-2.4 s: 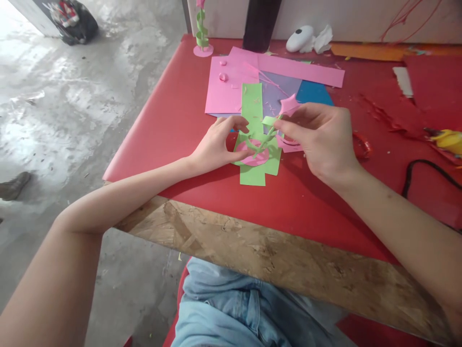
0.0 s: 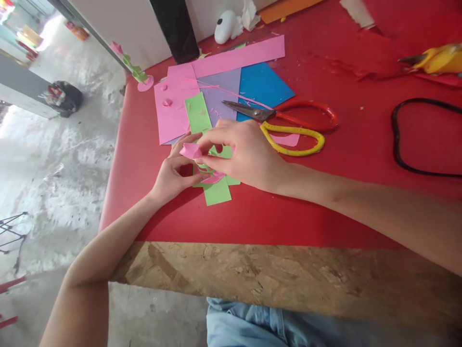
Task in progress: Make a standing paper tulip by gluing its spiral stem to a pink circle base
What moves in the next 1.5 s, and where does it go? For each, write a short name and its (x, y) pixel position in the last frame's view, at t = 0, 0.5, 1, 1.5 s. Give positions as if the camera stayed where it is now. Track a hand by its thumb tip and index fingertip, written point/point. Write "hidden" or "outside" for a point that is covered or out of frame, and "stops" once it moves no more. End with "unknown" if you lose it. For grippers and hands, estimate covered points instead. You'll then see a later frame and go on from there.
pink paper tulip with green spiral stem and round base: (201, 165) (202, 162) (203, 163) (205, 153)
right hand: (196, 155)/(195, 158) (198, 152)/(196, 156) (199, 154)/(196, 156) (226, 140)/(218, 136)

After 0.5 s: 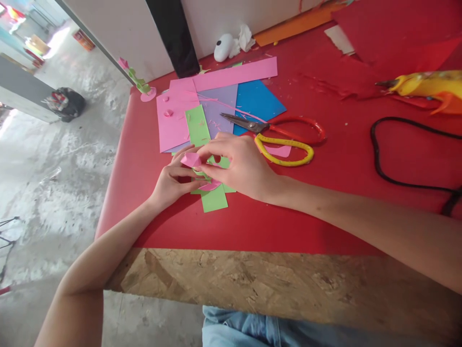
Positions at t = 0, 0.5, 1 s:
right hand: (196, 163)/(194, 166) (197, 165)/(194, 166) (222, 152)/(214, 148)

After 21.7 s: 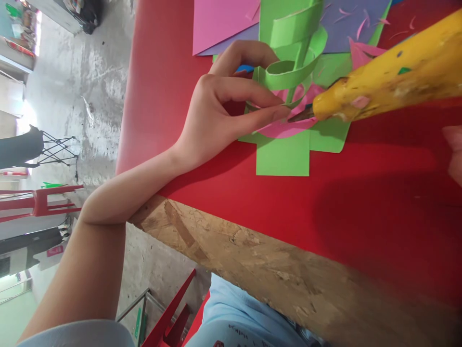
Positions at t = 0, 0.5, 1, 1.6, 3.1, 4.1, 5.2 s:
pink paper tulip with green spiral stem and round base: (296, 56) (299, 48) (286, 69) (281, 86) (289, 73) (293, 64) (294, 64)
left hand: (305, 115)/(285, 114) (292, 115)/(282, 114) (282, 116)/(276, 114) (280, 114)/(274, 119) (278, 115)/(279, 118) (280, 115)/(276, 112) (251, 154)/(264, 146)

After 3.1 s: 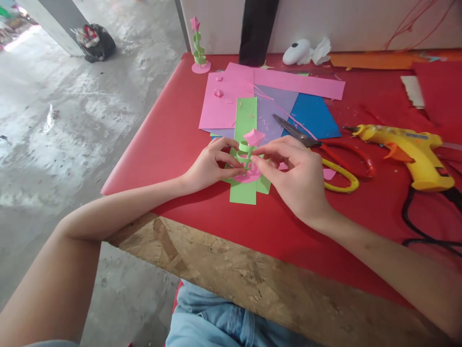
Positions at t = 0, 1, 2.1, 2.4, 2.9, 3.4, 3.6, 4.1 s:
left hand: (244, 171)/(244, 172) (244, 171)/(243, 169) (229, 189)/(235, 185) (231, 190)/(237, 186) (230, 189)/(237, 186) stops
right hand: (252, 157)/(250, 156) (251, 154)/(253, 158) (251, 155)/(257, 161) (254, 154)/(259, 160) (252, 157)/(255, 158) (249, 158)/(256, 159) (248, 158)/(257, 159) (253, 158)/(254, 160)

